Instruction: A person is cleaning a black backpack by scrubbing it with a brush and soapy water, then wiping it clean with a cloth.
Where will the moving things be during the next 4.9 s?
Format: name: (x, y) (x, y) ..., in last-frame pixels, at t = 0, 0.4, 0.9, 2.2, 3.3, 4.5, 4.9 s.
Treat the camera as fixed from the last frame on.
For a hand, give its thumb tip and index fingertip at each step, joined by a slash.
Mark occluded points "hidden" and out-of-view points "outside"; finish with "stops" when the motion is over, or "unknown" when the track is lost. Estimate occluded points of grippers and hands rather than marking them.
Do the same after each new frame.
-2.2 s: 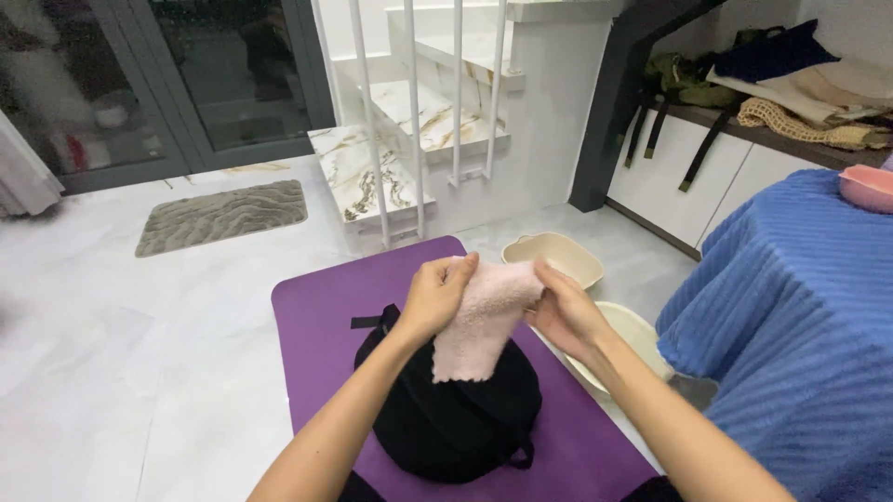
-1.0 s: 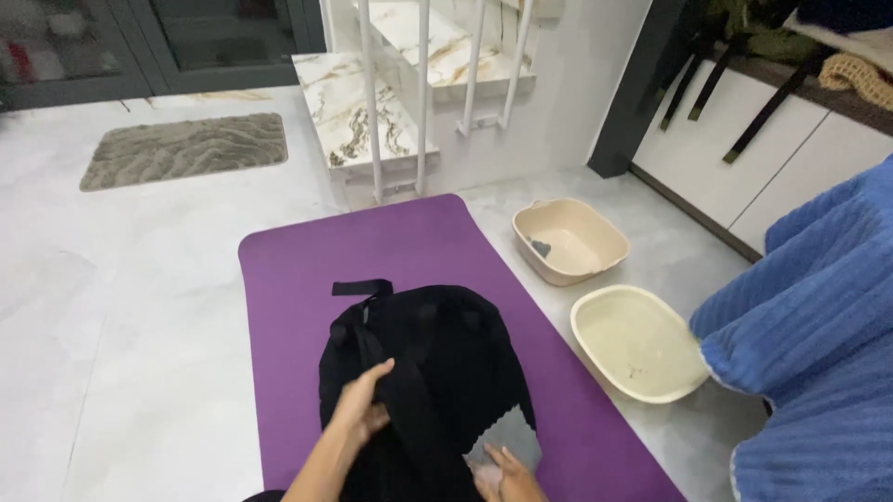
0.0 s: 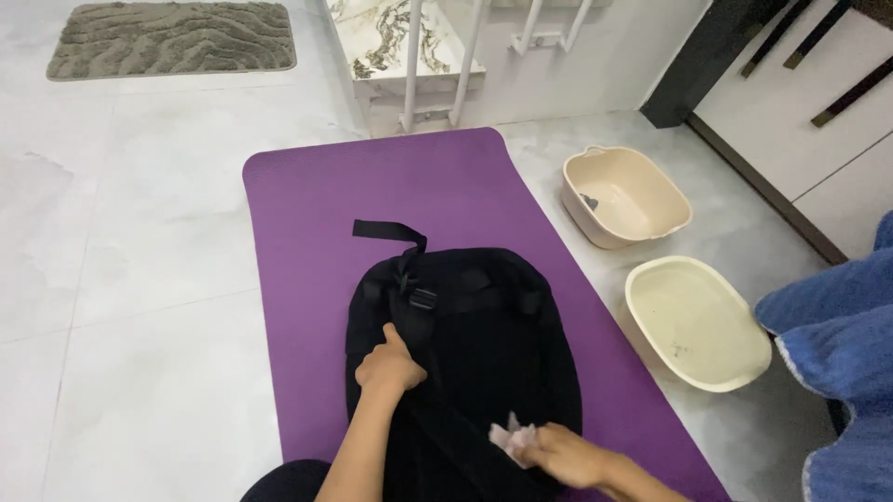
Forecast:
pink and grey cloth: (513, 438) (524, 280) (577, 430) (523, 414) (767, 487) (490, 272) (527, 399)
black backpack: (463, 374) (463, 379) (462, 383) (480, 380) (554, 437) (477, 383) (473, 377)
left hand: (413, 377)/(384, 331) (422, 376)/(389, 330) (425, 375)/(393, 331) (430, 382)/(408, 346) (708, 492)/(708, 474) (497, 263)/(492, 246) (541, 420)/(537, 420)
right hand: (521, 444)/(530, 466) (530, 296)/(523, 281) (580, 402)/(579, 411) (537, 430)/(521, 422) (770, 446)/(753, 426) (562, 443)/(577, 418) (559, 439)/(575, 410)

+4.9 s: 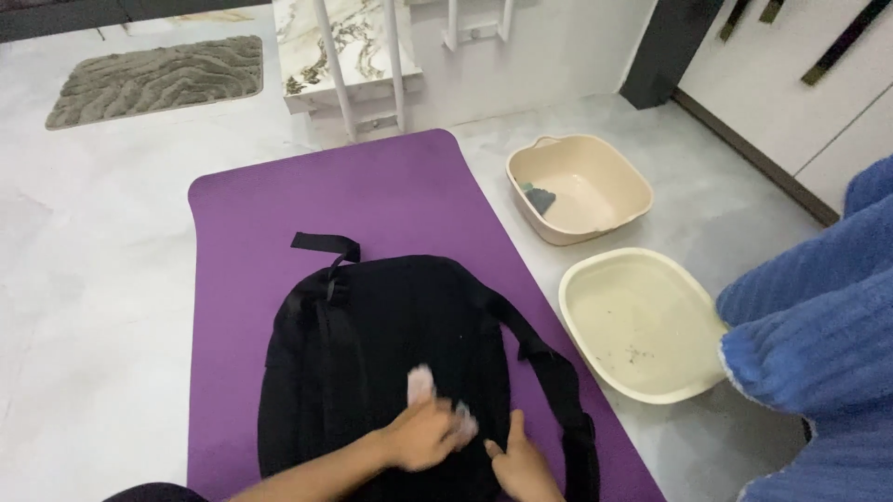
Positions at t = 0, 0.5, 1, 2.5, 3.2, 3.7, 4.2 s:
pink and grey cloth: (435, 402) (443, 292) (398, 273) (393, 374) (440, 327) (414, 259) (408, 287)
left hand: (446, 425)/(446, 424) (449, 315)/(450, 297) (406, 258)/(406, 256) (426, 396)/(444, 380) (456, 350)/(465, 347) (413, 289)/(423, 275) (409, 293)/(406, 282)
right hand: (490, 444)/(518, 413) (483, 440)/(512, 411) (483, 436)/(508, 407) (476, 423)/(509, 418) (470, 440)/(503, 407) stops

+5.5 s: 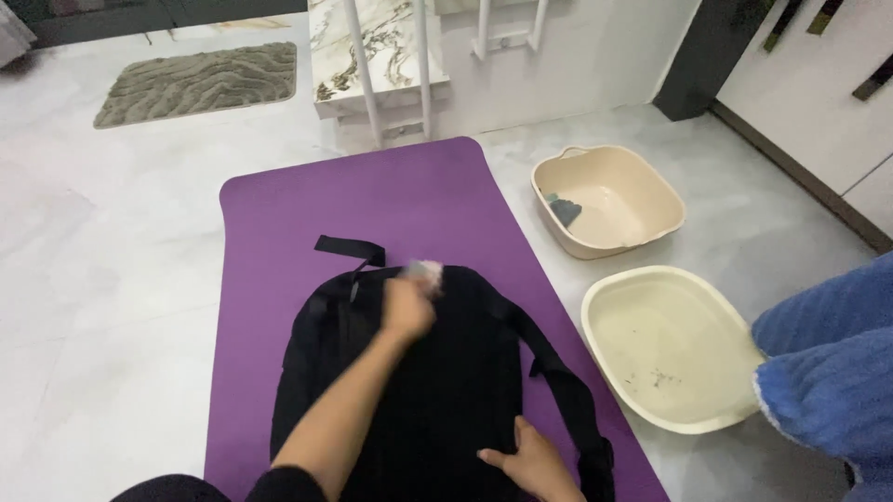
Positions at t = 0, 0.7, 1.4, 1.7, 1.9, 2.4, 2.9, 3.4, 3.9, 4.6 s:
pink and grey cloth: (423, 278) (367, 357) (393, 375) (400, 455) outside outside (410, 411) outside (510, 417) (513, 425)
black backpack: (400, 390) (401, 396) (400, 409) (403, 425) stops
left hand: (424, 302)/(431, 293) (382, 333)/(375, 327) (388, 342)/(395, 357) (431, 385)/(434, 405) (541, 487)/(532, 486) (588, 441)/(568, 434) (392, 384)/(387, 395) outside (491, 463)/(506, 455) (496, 468)/(520, 455)
right hand: (484, 463)/(510, 433) (482, 462)/(508, 431) (485, 460)/(509, 446) (506, 442)/(525, 443) (537, 423)/(543, 432) (570, 409)/(548, 419) (543, 418)/(538, 406) (578, 401)/(568, 396) (561, 400)/(549, 400) (553, 403)/(546, 400)

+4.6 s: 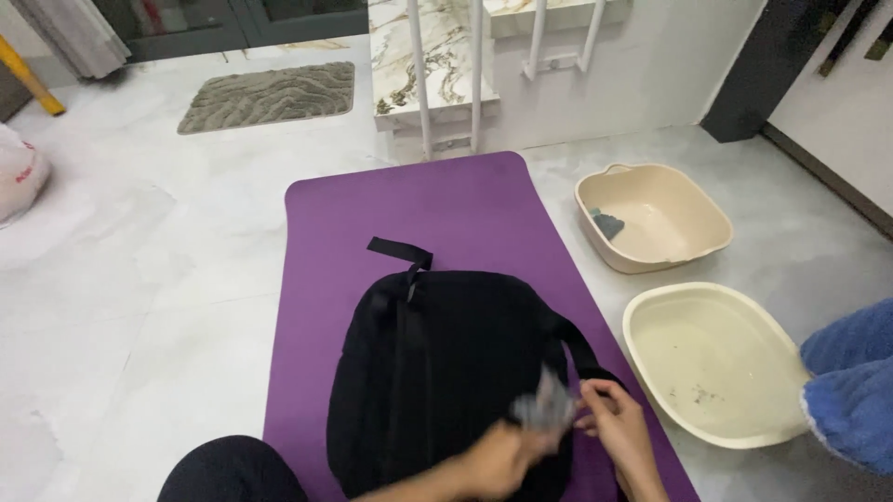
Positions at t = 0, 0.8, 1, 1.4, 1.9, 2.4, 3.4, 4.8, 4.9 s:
pink and grey cloth: (546, 407) (546, 304) (501, 290) (461, 302) (416, 279) (506, 302) (443, 274) (431, 487) outside
black backpack: (449, 388) (454, 371) (457, 367) (450, 358) (456, 359) (457, 374) (452, 388) stops
left hand: (527, 445)/(551, 436) (420, 350)/(441, 319) (352, 347)/(360, 329) (355, 363)/(350, 309) (361, 329)/(360, 293) (356, 330)/(367, 297) (354, 336)/(361, 301) (291, 366)/(335, 336) (296, 366)/(335, 336)
right hand: (586, 389)/(579, 387) (543, 302)/(545, 305) (480, 301)/(484, 286) (477, 328)/(470, 319) (395, 310)/(401, 301) (521, 284)/(522, 314) (452, 300)/(454, 306) outside outside

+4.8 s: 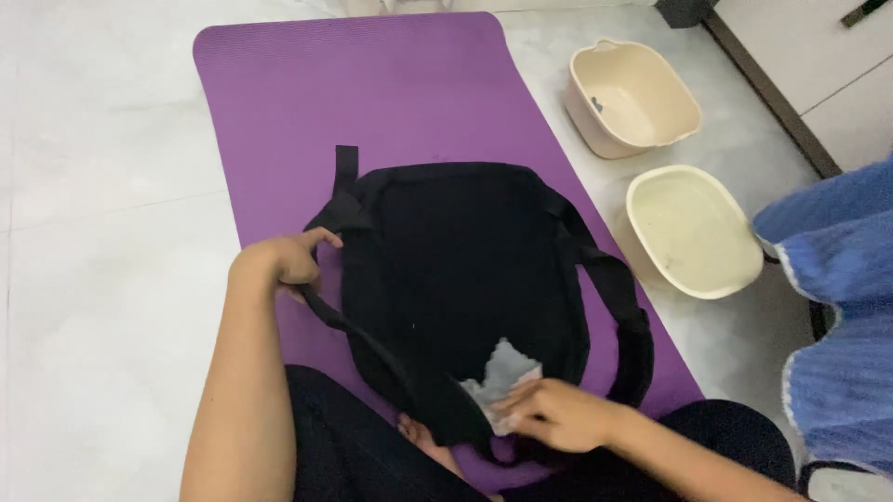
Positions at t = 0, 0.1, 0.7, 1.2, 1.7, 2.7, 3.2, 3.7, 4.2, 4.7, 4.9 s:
pink and grey cloth: (502, 382) (537, 386) (431, 320) (662, 350) (650, 370) (646, 361) (676, 351) (752, 365) (563, 352) (600, 388) (660, 339)
black backpack: (463, 296) (466, 296) (475, 299) (469, 302) (469, 302) (469, 302) (485, 310) (477, 301) (471, 304) (467, 304) (460, 303)
left hand: (301, 290)/(337, 251) (303, 289)/(336, 251) (285, 308)/(271, 243) (302, 263)/(290, 219) (462, 363)/(463, 350) (794, 421)/(809, 388) (593, 456)/(603, 432) (596, 391)/(583, 405) (536, 328)/(544, 311) (545, 323)/(552, 315) (537, 320)/(548, 314)
right hand: (520, 434)/(514, 435) (559, 415)/(542, 417) (421, 356)/(405, 347) (686, 311)/(677, 333) (693, 344)/(682, 345) (720, 343)/(705, 349) (737, 350)/(704, 327) (787, 384)/(772, 343) (566, 372)/(563, 332) (626, 373)/(605, 321) (660, 341)/(629, 315)

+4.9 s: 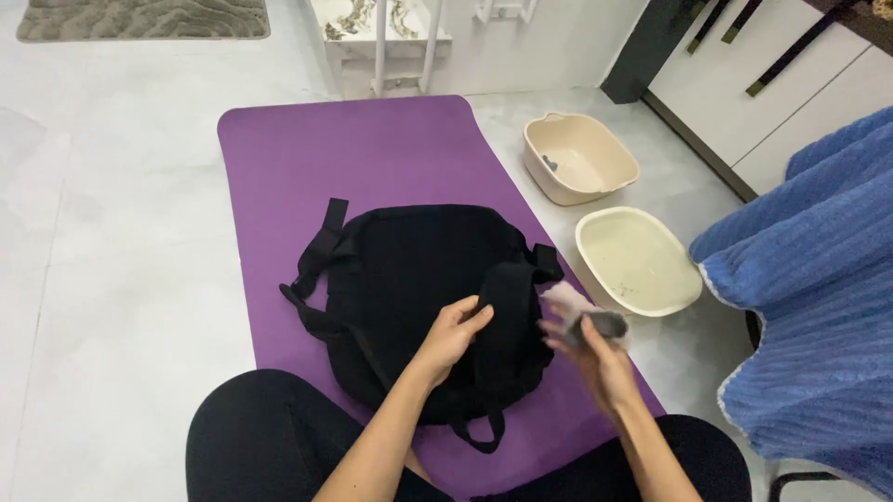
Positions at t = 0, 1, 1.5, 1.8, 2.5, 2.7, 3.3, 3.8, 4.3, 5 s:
pink and grey cloth: (583, 317) (544, 344) (502, 363) (494, 352) (492, 308) (501, 314) (512, 252) (518, 309) (481, 356) (465, 356)
left hand: (489, 312)/(499, 309) (481, 303)/(476, 294) (486, 310)/(489, 314) (491, 387)/(462, 364) (491, 385)/(466, 385) (484, 371)/(454, 356) (489, 401)/(469, 375) (466, 324)/(467, 313) (483, 356)/(471, 325) (449, 337)/(444, 341)
right hand: (577, 312)/(563, 304) (554, 321)/(544, 333) (504, 379)/(496, 353) (496, 362)/(484, 353) (489, 297)/(482, 292) (498, 314)/(489, 307) (497, 249)/(497, 245) (532, 312)/(528, 299) (512, 332)/(509, 315) (534, 328)/(516, 316)

